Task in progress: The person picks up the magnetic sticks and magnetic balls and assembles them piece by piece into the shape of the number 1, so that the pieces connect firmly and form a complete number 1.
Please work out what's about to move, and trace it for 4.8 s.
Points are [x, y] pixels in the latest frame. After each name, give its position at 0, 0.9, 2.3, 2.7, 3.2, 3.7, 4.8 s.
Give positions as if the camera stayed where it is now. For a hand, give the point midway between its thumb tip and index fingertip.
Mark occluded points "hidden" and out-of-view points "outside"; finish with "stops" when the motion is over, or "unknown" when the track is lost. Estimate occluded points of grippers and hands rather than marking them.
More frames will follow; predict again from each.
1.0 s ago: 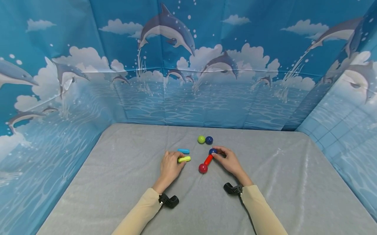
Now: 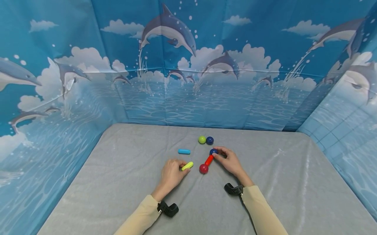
yellow magnetic stick: [187, 166] [192, 173] [195, 176] stops
left hand: [194, 167] [199, 175] [202, 178] stops

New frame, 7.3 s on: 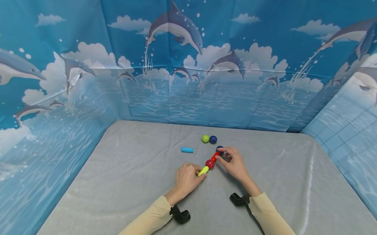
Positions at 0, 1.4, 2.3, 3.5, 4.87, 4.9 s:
left hand: [211, 172] [211, 171] [213, 171] [209, 157] [213, 138] [213, 137]
right hand: [223, 154] [216, 164] stops

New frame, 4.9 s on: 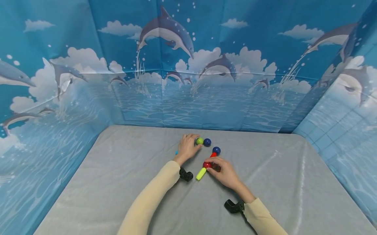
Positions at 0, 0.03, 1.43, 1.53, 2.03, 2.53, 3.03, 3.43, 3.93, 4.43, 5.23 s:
green magnetic ball: [200, 141] [200, 141] [199, 149] [198, 150] [196, 156] [192, 164] [190, 171] [189, 174] [189, 177] [191, 179] [192, 180]
left hand: [207, 140] [207, 140] [207, 148] [207, 149] [205, 157] [202, 163] [200, 173] [199, 175] [199, 178] [200, 181] [201, 182]

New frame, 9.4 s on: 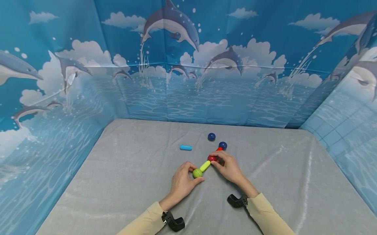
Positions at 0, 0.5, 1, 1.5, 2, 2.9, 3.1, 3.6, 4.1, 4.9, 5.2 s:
yellow magnetic stick: [206, 166] [206, 166] [207, 166] [208, 165] [210, 164] [212, 163] stops
green magnetic ball: [197, 173] [198, 173] [200, 173] [201, 173] [203, 173] stops
left hand: [206, 174] [207, 174] [209, 174] [210, 174] [212, 174] [215, 173] [214, 173] [205, 171] [193, 153] [193, 145] [193, 147]
right hand: [216, 159] [216, 159] [219, 158] [219, 166] [216, 169] [214, 171] [214, 170] [215, 170] [213, 171] stops

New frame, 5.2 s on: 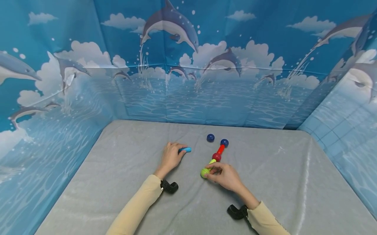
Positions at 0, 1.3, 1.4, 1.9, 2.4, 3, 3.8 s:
light blue magnetic stick: [186, 150] [190, 174] [191, 174] [194, 176] [195, 177] stops
left hand: [193, 148] [198, 174] [199, 174] [201, 176] stops

